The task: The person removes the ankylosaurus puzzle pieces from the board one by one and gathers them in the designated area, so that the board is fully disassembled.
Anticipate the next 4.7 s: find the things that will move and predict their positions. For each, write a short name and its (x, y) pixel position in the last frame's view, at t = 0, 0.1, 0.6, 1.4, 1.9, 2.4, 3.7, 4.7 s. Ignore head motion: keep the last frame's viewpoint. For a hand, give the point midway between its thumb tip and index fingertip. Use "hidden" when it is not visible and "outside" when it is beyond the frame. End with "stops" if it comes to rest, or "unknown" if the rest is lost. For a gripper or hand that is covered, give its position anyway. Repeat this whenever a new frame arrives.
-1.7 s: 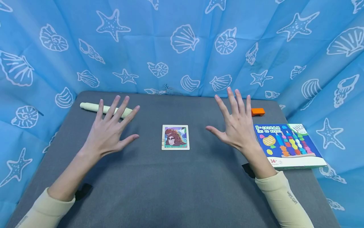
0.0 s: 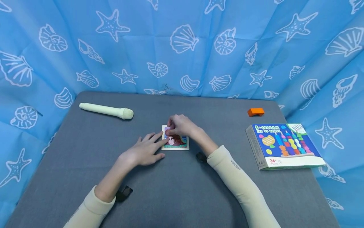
purple and brown corner puzzle piece: (168, 130) (168, 130) (169, 130) (168, 130) (168, 130) (169, 129) (173, 128) (197, 123)
right hand: (171, 131) (171, 131) (171, 132) (171, 132) (172, 131) (171, 131) (177, 126) (201, 121)

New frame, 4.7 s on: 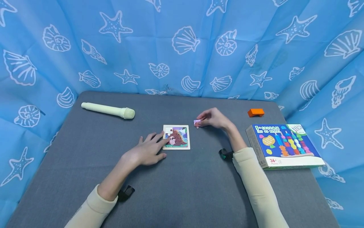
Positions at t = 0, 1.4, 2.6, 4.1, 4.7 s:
pink and brown edge puzzle piece: (177, 130) (177, 130) (176, 129) (183, 126) (205, 122)
left hand: (173, 146) (174, 147) (181, 149) stops
right hand: (202, 122) (193, 122) (176, 131) (185, 125) (208, 121)

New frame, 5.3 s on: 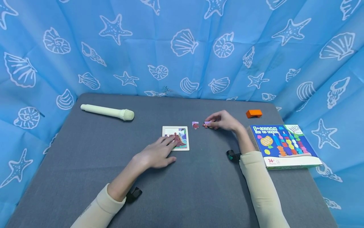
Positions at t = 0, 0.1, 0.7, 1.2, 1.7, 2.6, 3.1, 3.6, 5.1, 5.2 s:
lilac and green corner puzzle piece: (183, 132) (183, 132) (183, 132) (183, 132) (183, 132) (182, 132) (182, 132) (185, 131) (221, 125) (221, 125)
right hand: (211, 123) (211, 123) (212, 123) (209, 123) (194, 128) (185, 133) (185, 133) (189, 130) (225, 123) (225, 122)

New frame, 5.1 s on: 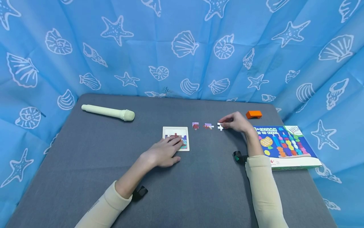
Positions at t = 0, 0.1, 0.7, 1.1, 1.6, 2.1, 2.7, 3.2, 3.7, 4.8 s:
blue, brown and white edge puzzle piece: hidden hidden (169, 137) (169, 137) (169, 137) (168, 138) (169, 138) (170, 138) (187, 136) (196, 137)
left hand: (186, 150) (186, 149) (185, 150) (183, 153) (180, 156) (180, 158) unknown
right hand: (225, 123) (225, 123) (223, 121) (212, 123) (189, 131) (172, 136) (171, 137) (174, 135) (191, 132) (200, 134)

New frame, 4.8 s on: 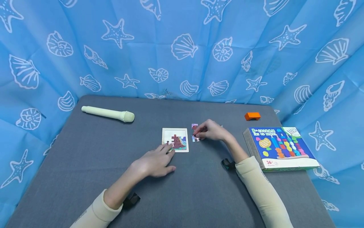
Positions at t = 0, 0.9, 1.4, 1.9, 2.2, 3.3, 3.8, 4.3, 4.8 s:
brown center puzzle piece: (176, 139) (176, 139) (175, 138) (176, 138) (175, 138) (199, 137) (208, 137) stops
right hand: (199, 135) (189, 135) (179, 138) (179, 138) (178, 137) (204, 134) (213, 134) (214, 135) (209, 133)

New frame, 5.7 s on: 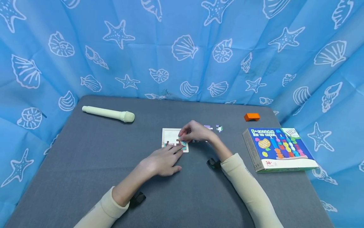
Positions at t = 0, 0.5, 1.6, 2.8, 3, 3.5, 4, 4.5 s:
blue and orange edge puzzle piece: (182, 140) (182, 139) (208, 137) (221, 139) stops
left hand: (187, 159) (187, 159) (187, 159) (182, 162) (183, 165) stops
right hand: (184, 138) (184, 139) (212, 135) (222, 135) (215, 135) (190, 138) (174, 141) (172, 144)

